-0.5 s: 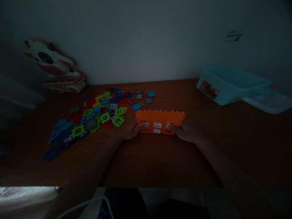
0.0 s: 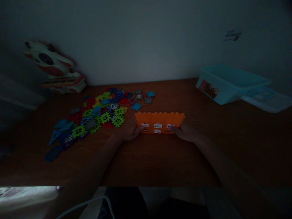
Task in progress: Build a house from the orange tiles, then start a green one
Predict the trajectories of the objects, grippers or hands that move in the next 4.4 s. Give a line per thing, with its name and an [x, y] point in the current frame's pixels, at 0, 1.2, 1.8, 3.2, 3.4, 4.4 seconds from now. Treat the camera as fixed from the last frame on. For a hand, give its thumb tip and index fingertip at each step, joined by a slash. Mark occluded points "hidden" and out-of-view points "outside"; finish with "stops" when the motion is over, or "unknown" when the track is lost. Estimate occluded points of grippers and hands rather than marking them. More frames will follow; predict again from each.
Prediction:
orange tile house: [159, 123] [171, 104] [189, 92] [161, 104] [160, 104] [158, 111]
left hand: [143, 126]/[146, 121] [147, 125]/[146, 112] [147, 126]/[149, 116] [148, 128]/[145, 110] [149, 128]/[146, 109] [150, 126]/[147, 111]
right hand: [167, 127]/[160, 120] [172, 122]/[175, 117] [187, 102]/[196, 103] [151, 129]/[149, 119] [156, 123]/[158, 124] [171, 114]/[173, 116]

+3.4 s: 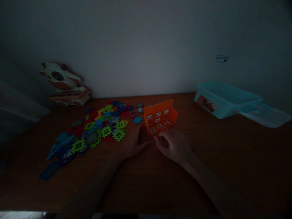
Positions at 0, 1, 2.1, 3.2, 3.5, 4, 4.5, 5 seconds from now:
orange tile house: [160, 119] [159, 125] [159, 129] [158, 131] stops
left hand: [150, 143]/[146, 123] [151, 141]/[148, 125] [151, 143]/[151, 128] stops
right hand: [156, 138]/[159, 140] [171, 128]/[173, 130] [164, 134]/[164, 129] [163, 144]/[162, 129] [170, 132]/[167, 117] [157, 124]/[153, 119] [156, 125]/[156, 122] [156, 126]/[155, 123]

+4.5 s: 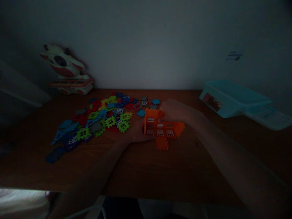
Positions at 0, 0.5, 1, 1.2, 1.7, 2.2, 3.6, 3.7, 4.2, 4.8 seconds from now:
left hand: [156, 137]/[155, 123] [155, 137]/[155, 123] [152, 138]/[152, 122] [151, 140]/[151, 126] [150, 138]/[149, 125] [152, 138]/[149, 125] [155, 139]/[152, 124] [155, 139]/[152, 123] [153, 137]/[152, 123] [155, 140]/[153, 125]
right hand: [162, 119]/[162, 116] [162, 120]/[161, 117] [161, 120]/[158, 116] [161, 120]/[159, 117] [159, 121]/[155, 113] [182, 127]/[185, 121] [169, 146]/[175, 137] [168, 145]/[173, 136] [168, 140]/[166, 137] [167, 137]/[163, 133]

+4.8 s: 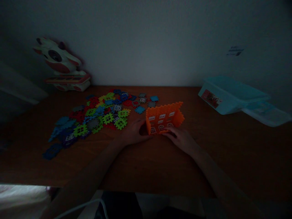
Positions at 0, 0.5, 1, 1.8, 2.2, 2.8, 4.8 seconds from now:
orange tile house: [164, 119] [164, 119] [164, 118] [158, 120] [158, 120] [164, 118] hidden
left hand: [152, 137]/[151, 122] [153, 138]/[152, 121] [153, 138]/[152, 122] [154, 135]/[149, 115] unknown
right hand: [164, 133]/[161, 129] [166, 133]/[162, 123] [168, 130]/[164, 125] [164, 133]/[162, 128] [164, 132]/[162, 128] [169, 131]/[170, 129] unknown

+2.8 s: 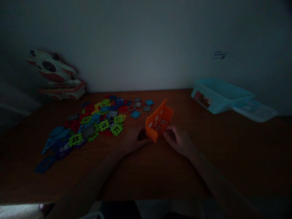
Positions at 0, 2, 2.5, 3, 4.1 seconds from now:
orange tile house: [159, 121] hidden [195, 99] stops
green tile: [116, 128] [116, 128] [116, 128] [116, 128] [130, 129]
left hand: [151, 141]/[147, 132] [153, 144]/[157, 141] [153, 144]/[155, 141] [145, 134]/[145, 131] [133, 129]/[131, 121]

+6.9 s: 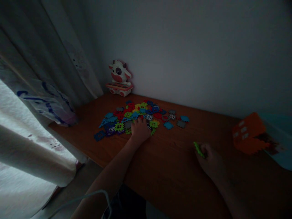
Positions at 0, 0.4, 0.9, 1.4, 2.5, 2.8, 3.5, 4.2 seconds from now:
green tile: [199, 150] [197, 149] [190, 149] [191, 147] [191, 147] stops
green tile: [142, 127] [162, 129] [180, 150] [184, 150] [178, 149] stops
green tile: [154, 124] [154, 124] [154, 124] [154, 124] [161, 129] [163, 133] [172, 147] [177, 151]
small yellow tile: [157, 122] [157, 122] [157, 122] [157, 122] [157, 122] [157, 122] [162, 127] [171, 130]
left hand: [147, 128]/[144, 123] [164, 133]/[164, 124] [177, 158]/[179, 146] [177, 154]/[177, 147] [164, 136]/[161, 131] [166, 138]/[163, 131] [169, 141]/[163, 133] [173, 145]/[176, 141]
right hand: [196, 149]/[203, 153] [192, 150]/[197, 147] [186, 152]/[188, 147] [189, 150]/[190, 144] stops

